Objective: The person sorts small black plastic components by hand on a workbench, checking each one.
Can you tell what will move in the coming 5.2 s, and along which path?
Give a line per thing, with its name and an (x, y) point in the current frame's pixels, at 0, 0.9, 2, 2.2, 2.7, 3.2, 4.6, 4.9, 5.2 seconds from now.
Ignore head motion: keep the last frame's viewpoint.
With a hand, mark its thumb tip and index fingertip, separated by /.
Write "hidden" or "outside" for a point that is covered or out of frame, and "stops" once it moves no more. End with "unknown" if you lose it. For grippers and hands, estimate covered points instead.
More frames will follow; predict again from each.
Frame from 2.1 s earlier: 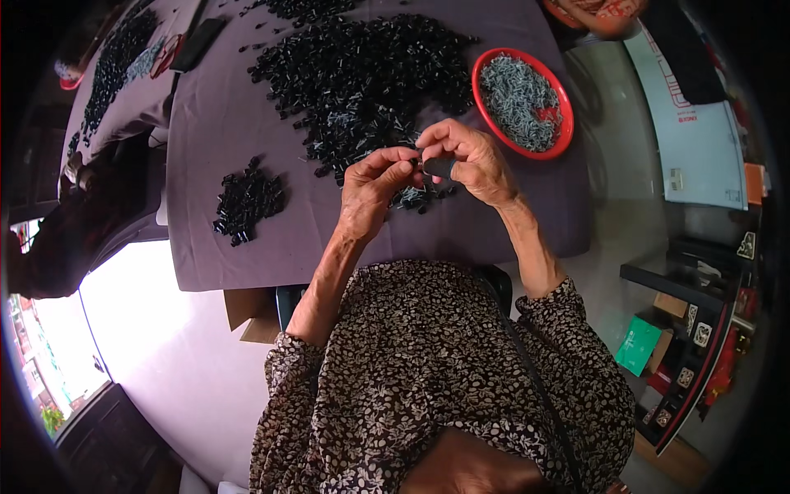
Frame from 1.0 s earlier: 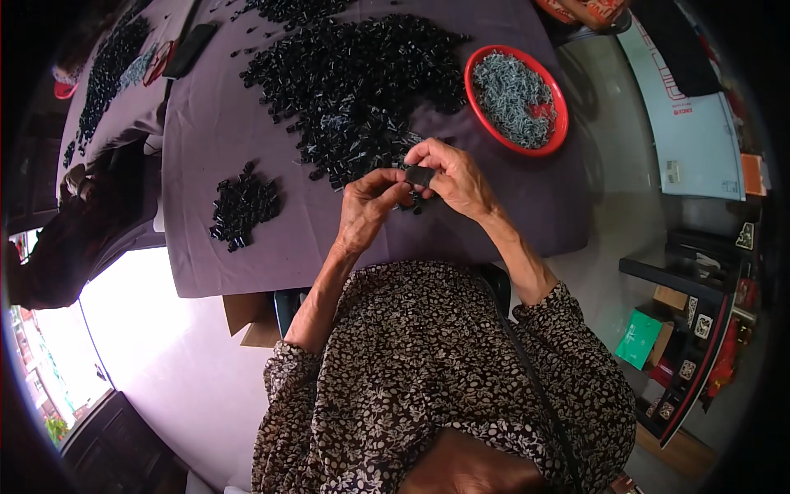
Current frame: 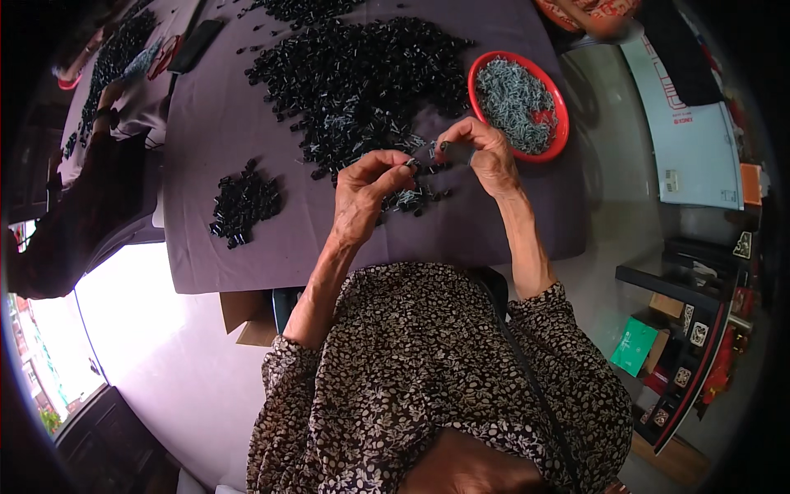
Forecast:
small black plastic clip piece: (411, 163) (422, 139) (412, 142) (413, 149) hidden hidden hidden hidden hidden
small black plastic clip piece: (443, 147) (429, 129) (414, 138) (415, 145) hidden hidden hidden hidden hidden
small black plastic clip piece: hidden hidden hidden hidden hidden hidden hidden (423, 160) (405, 179)
left hand: (405, 169)/(407, 163) (421, 146)/(423, 137) (412, 148)/(414, 142) (408, 150)/(413, 152) (412, 179)/(415, 182) (421, 195)/(423, 201) (384, 182)/(381, 170) (419, 165)/(420, 153) (400, 179)/(405, 174)
right hand: (458, 154)/(448, 143) (450, 132)/(436, 123) (435, 151)/(421, 130) (438, 167)/(417, 137) (429, 189)/(430, 180) (433, 204)/(436, 197) (455, 150)/(440, 138) (434, 163)/(426, 158) (448, 174)/(439, 164)

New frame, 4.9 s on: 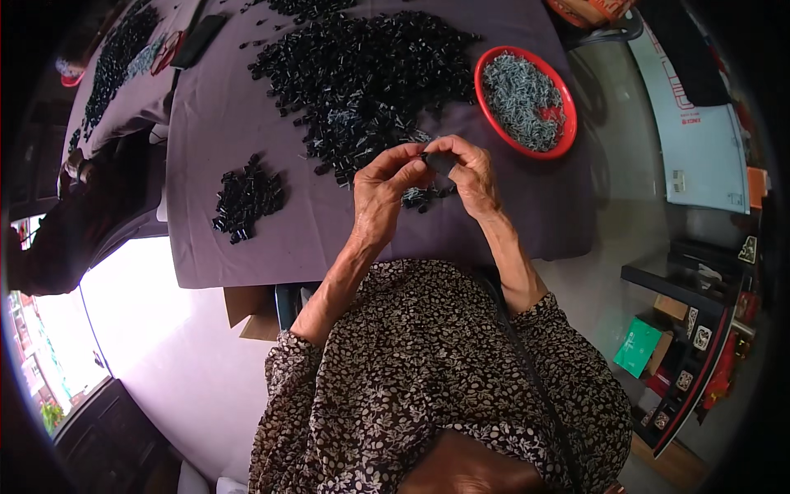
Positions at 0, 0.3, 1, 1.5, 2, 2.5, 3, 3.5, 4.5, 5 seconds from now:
small black plastic clip piece: (425, 157) (406, 176) (377, 179) (382, 177) (398, 157) (410, 156) (415, 161) (416, 162) (410, 165) (410, 166)
small metal spring: hidden hidden hidden hidden (433, 146) (414, 151) hidden hidden (410, 163) (408, 166)
left hand: (420, 162)/(421, 150) (401, 176)/(406, 171) (373, 181)/(375, 173) (378, 180)/(381, 174) (395, 162)/(397, 151) (407, 161)/(410, 149) (407, 169)/(413, 154) (407, 173)/(412, 159) (405, 173)/(408, 170) (409, 172)/(413, 164)
right hand: (436, 160)/(427, 155) (450, 170)/(441, 161) (472, 143)/(456, 130) (447, 150)/(444, 144) (444, 153)/(441, 146) (432, 155)/(415, 138) (427, 155)/(419, 138) (424, 153)/(419, 137) (431, 162)/(416, 154) (434, 174)/(421, 158)

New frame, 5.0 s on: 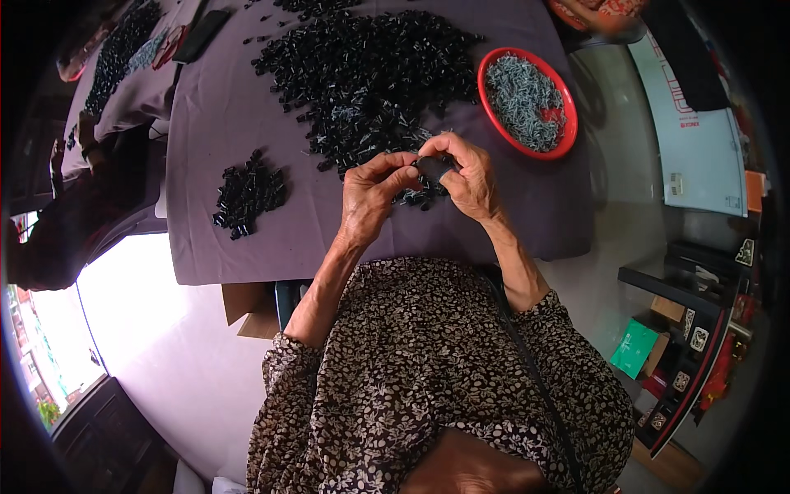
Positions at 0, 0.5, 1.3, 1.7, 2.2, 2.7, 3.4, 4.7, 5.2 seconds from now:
small black plastic clip piece: (416, 163) (410, 167) (419, 143) (419, 140) (420, 139) (420, 137) (413, 139) hidden hidden
small metal spring: (414, 163) (412, 165) (423, 141) (423, 139) hidden hidden hidden hidden hidden
small black plastic clip piece: hidden hidden (439, 132) (431, 134) (424, 137) (424, 136) (415, 135) hidden hidden
left hand: (415, 168)/(419, 160) (404, 170)/(408, 165) (416, 148)/(419, 143) (415, 146)/(419, 138) (418, 147)/(419, 136) (417, 143)/(419, 132) (408, 139)/(413, 141) (429, 187)/(432, 192) (256, 183)/(252, 174)
right hand: (439, 171)/(427, 155) (452, 160)/(435, 141) (456, 140)/(444, 128) (462, 149)/(436, 125) (465, 149)/(430, 129) (466, 142)/(425, 128) (438, 147)/(417, 123) (439, 197)/(443, 187) (445, 116)/(435, 106)

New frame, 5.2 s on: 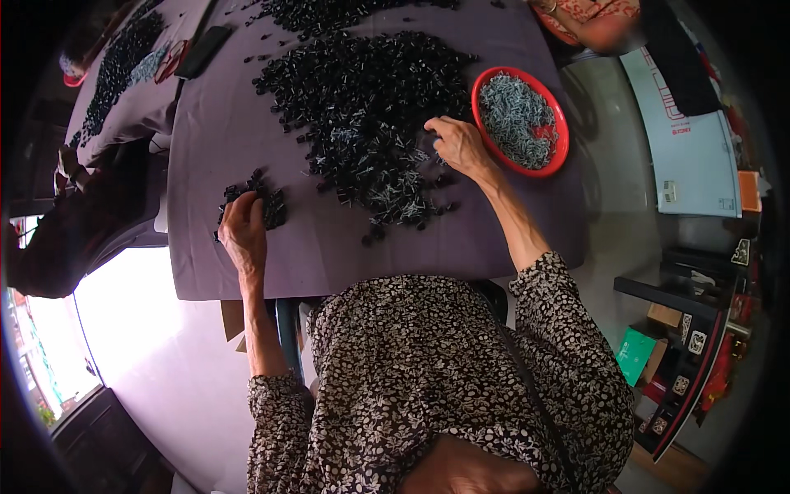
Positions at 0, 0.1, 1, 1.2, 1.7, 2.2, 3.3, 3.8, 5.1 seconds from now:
small black plastic clip piece: hidden hidden (409, 168) (406, 188) (380, 178) (397, 168) (417, 160) (394, 174) (406, 154)
left hand: (257, 202)/(252, 193) (253, 206)/(249, 198) (401, 172)/(403, 159) (401, 191)/(403, 185) (374, 181)/(379, 174) (391, 171)/(394, 163) (416, 166)/(419, 157) (388, 176)/(392, 169) (403, 158)/(409, 150)
right hand: (440, 137)/(430, 127) (440, 135)/(431, 127) (421, 176)/(409, 169) (418, 191)/(411, 189) (460, 159)/(446, 151) (453, 150)/(448, 141) (432, 158)/(430, 151) (473, 145)/(458, 125) (435, 134)/(424, 134)

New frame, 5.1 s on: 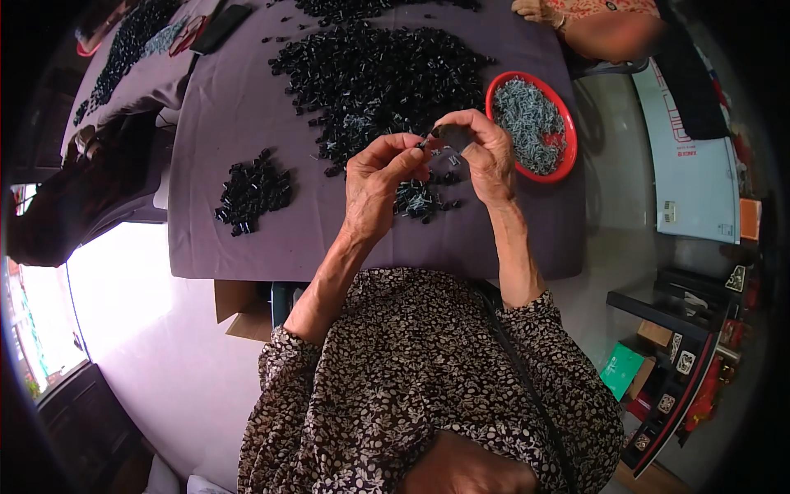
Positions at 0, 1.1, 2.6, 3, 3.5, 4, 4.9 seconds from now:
small black plastic clip piece: (420, 146) (419, 150) (428, 152) (426, 156) (422, 171) hidden hidden
small black plastic clip piece: (434, 133) (429, 147) (431, 149) (430, 152) (426, 169) hidden hidden
left hand: (417, 150)/(422, 142) (409, 152)/(416, 145) (426, 157)/(429, 148) (424, 159)/(427, 157) (418, 171)/(423, 174) (418, 193)/(420, 197) (411, 209)/(413, 212)
right hand: (450, 129)/(439, 128) (446, 162)/(430, 146) (470, 161)/(438, 142) (459, 163)/(431, 144) (443, 184)/(431, 162) (434, 205)/(431, 193) (428, 222)/(428, 209)

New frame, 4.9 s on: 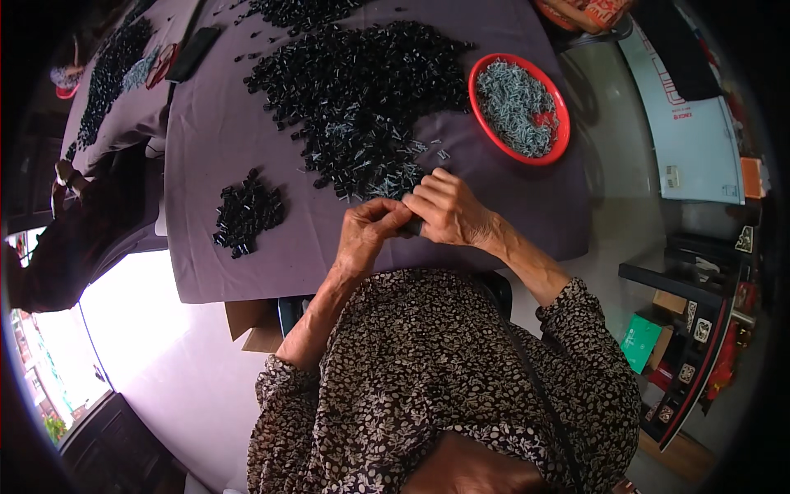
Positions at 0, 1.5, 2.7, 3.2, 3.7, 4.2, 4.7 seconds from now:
left hand: (404, 210)/(407, 212) (329, 197)/(323, 189) (371, 214)/(369, 204) (372, 216)/(370, 207) (409, 185)/(406, 176) (410, 193)/(410, 200) (409, 215)/(408, 215)
right hand: (424, 219)/(422, 207) (436, 133)/(427, 128) (446, 118)/(428, 108) (451, 118)/(438, 110) (444, 126)/(438, 116) (425, 203)/(411, 185) (434, 219)/(410, 211)

